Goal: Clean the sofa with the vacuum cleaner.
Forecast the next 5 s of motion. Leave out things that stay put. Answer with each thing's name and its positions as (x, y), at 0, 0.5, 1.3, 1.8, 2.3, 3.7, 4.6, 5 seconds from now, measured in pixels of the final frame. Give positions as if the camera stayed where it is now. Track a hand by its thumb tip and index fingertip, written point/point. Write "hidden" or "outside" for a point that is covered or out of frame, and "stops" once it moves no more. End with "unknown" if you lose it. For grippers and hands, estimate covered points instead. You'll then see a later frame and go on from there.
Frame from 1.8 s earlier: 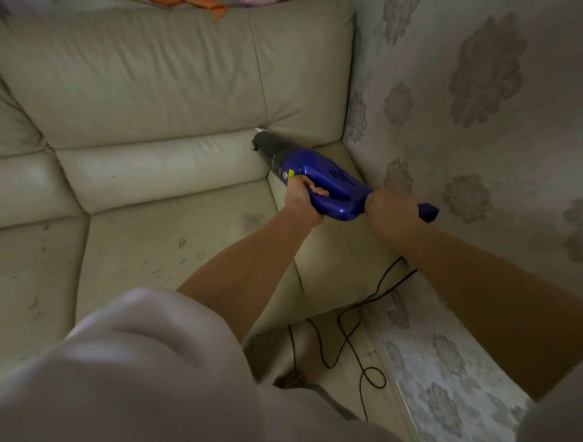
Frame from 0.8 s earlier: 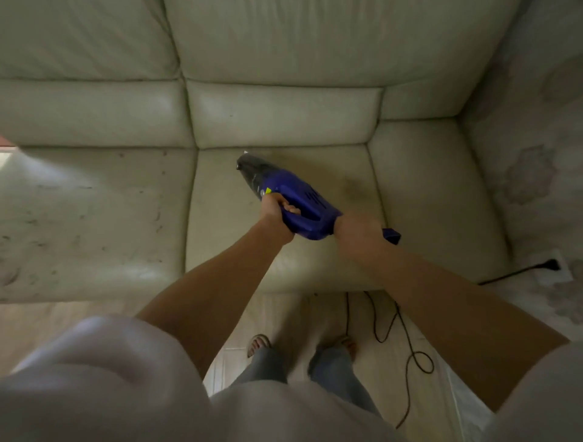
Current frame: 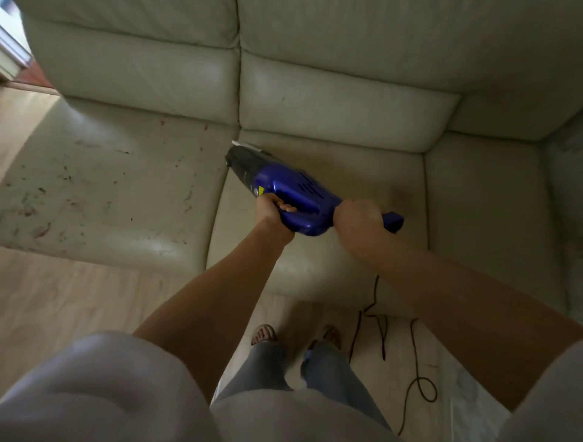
blue corded stick vacuum cleaner: (291, 190) (327, 181) (422, 210) (505, 251) (519, 275) (457, 256) (284, 179) (293, 179)
left hand: (285, 203)/(277, 204) (325, 198)/(317, 196) (410, 225)/(412, 222) (494, 269)/(490, 260) (499, 287)/(479, 266) (455, 276)/(446, 271) (261, 169)/(276, 182) (272, 177)/(286, 183)
right hand: (357, 221)/(352, 225) (394, 219)/(388, 219) (485, 254)/(478, 254) (568, 305)/(562, 314) (571, 341)/(573, 360) (508, 306)/(497, 305) (335, 215)/(335, 216) (352, 210)/(351, 216)

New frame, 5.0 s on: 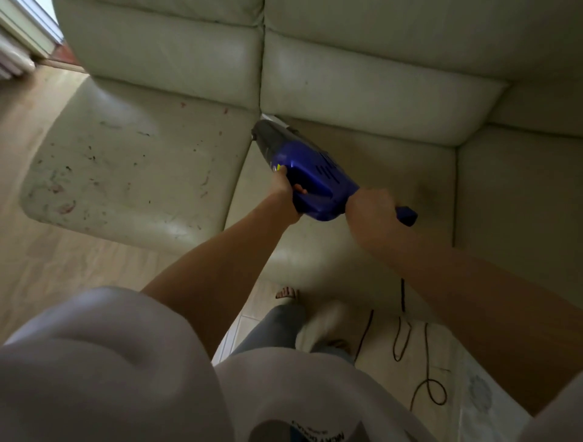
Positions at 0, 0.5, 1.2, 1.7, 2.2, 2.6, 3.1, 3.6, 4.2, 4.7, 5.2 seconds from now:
blue corded stick vacuum cleaner: (310, 173) (317, 177) (299, 181) (318, 191) (334, 183) (374, 215) (345, 174) (382, 205) (412, 223) (388, 191) (444, 242)
left hand: (288, 169)/(302, 177) (295, 163)/(311, 179) (282, 167)/(288, 189) (302, 173)/(304, 195) (321, 168)/(325, 190) (360, 198)/(360, 221) (337, 157)/(335, 179) (370, 188)/(372, 213) (399, 206)/(400, 231) (377, 172)/(376, 196) (429, 219)/(428, 247)
right hand: (371, 210)/(369, 216) (369, 218)/(367, 219) (330, 233)/(332, 233) (351, 242)/(350, 243) (368, 234)/(366, 235) (407, 275)/(403, 272) (366, 225)/(365, 226) (408, 263)/(407, 261) (444, 280)/(439, 279) (408, 244)/(406, 245) (472, 305)/(470, 304)

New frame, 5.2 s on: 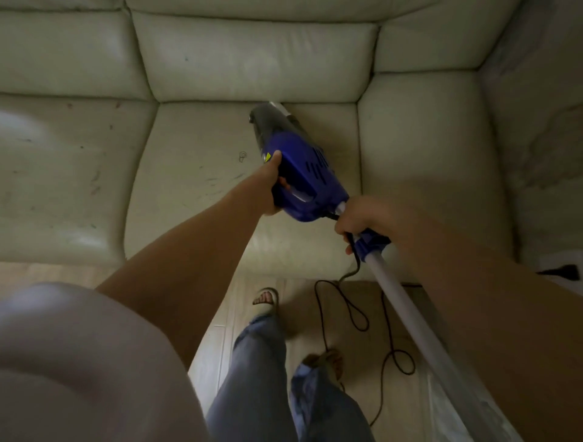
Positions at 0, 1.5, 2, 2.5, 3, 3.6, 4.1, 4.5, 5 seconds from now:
blue corded stick vacuum cleaner: (302, 170) (306, 150) (325, 170) (315, 136) (326, 143) (382, 186) (370, 199) (380, 165) (329, 142)
left hand: (285, 150)/(288, 179) (293, 129)/(291, 155) (312, 151)/(308, 177) (307, 118)/(306, 141) (317, 122)/(317, 146) (366, 164)/(364, 190) (352, 177)/(351, 202) (364, 149)/(370, 176) (319, 127)/(315, 149)
right hand: (343, 230)/(342, 231) (336, 215)/(334, 214) (354, 242)/(352, 243) (340, 201)/(339, 199) (353, 211)/(352, 212) (410, 260)/(416, 264) (409, 273)/(413, 281) (427, 222)/(435, 230) (350, 202)/(351, 197)

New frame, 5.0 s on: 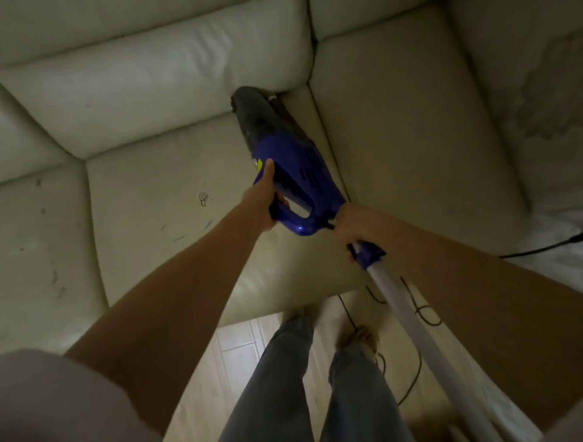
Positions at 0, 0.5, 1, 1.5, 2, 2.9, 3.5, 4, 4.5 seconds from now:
blue corded stick vacuum cleaner: (295, 177) (303, 180) (399, 254) (412, 226) (357, 163) (423, 227) (557, 215) (504, 122) (494, 114)
left hand: (278, 159)/(282, 184) (280, 162)/(286, 194) (360, 232)/(370, 258) (388, 212)/(378, 227) (328, 148)/(343, 172) (392, 204)/(397, 221) (582, 220)/outside (530, 138)/(555, 160) (526, 128)/(552, 142)
right hand: (343, 242)/(343, 243) (359, 246)/(361, 252) (470, 324)/(481, 346) (473, 294)/(473, 288) (401, 218)/(410, 219) (483, 314)/(484, 321) (515, 339)/(545, 374) (472, 260)/(511, 300) (495, 242)/(538, 285)

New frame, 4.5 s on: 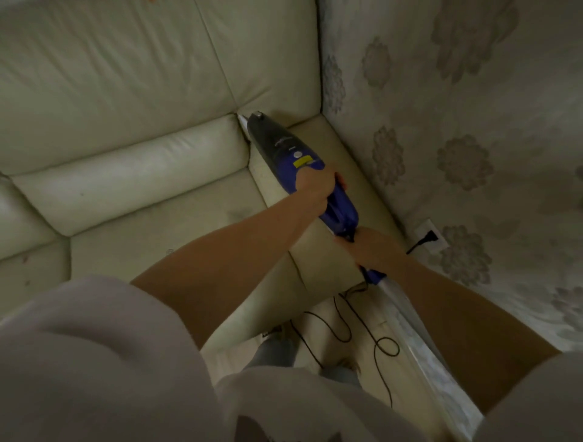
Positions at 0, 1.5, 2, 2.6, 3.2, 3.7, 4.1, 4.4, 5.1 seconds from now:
blue corded stick vacuum cleaner: (308, 171) (283, 151) (294, 171) (305, 174) (295, 194) (281, 189) (291, 202) (334, 214) (321, 181)
left hand: (329, 176)/(332, 180) (293, 149)/(296, 152) (304, 168)/(303, 172) (324, 168)/(320, 171) (310, 191)/(307, 190) (297, 185)/(294, 185) (306, 205)/(309, 206) (351, 215)/(360, 221) (341, 177)/(338, 183)
right hand: (335, 235)/(357, 253) (305, 205)/(318, 219) (320, 221)/(332, 232) (314, 227)/(325, 240) (304, 246)/(316, 259) (293, 241)/(300, 252) (314, 259)/(324, 270) (356, 276)/(370, 290) (344, 242)/(360, 256)

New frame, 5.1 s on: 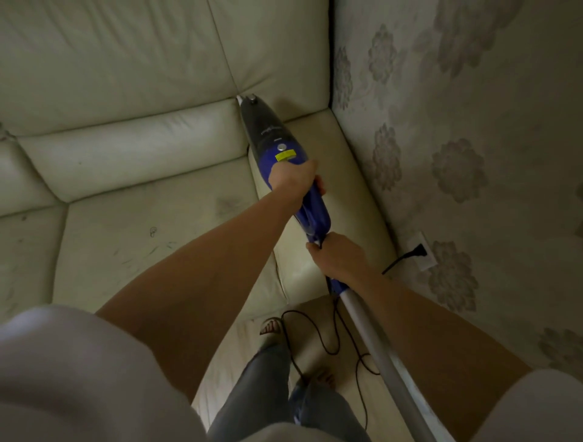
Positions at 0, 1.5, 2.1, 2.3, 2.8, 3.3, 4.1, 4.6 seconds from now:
blue corded stick vacuum cleaner: (291, 170) (261, 144) (276, 162) (276, 174) (287, 181) (270, 174) (248, 274) (231, 242)
left hand: (313, 169)/(310, 175) (277, 148)/(273, 147) (293, 163)/(288, 164) (292, 175)/(290, 176) (310, 178)/(306, 181) (293, 174)/(289, 179) (254, 263)/(251, 273) (232, 226)/(231, 235)
right hand: (310, 240)/(323, 258) (284, 203)/(295, 217) (303, 218)/(312, 228) (301, 228)/(308, 237) (289, 240)/(294, 249) (271, 235)/(275, 241) (283, 348)/(283, 362) (254, 312)/(252, 321)

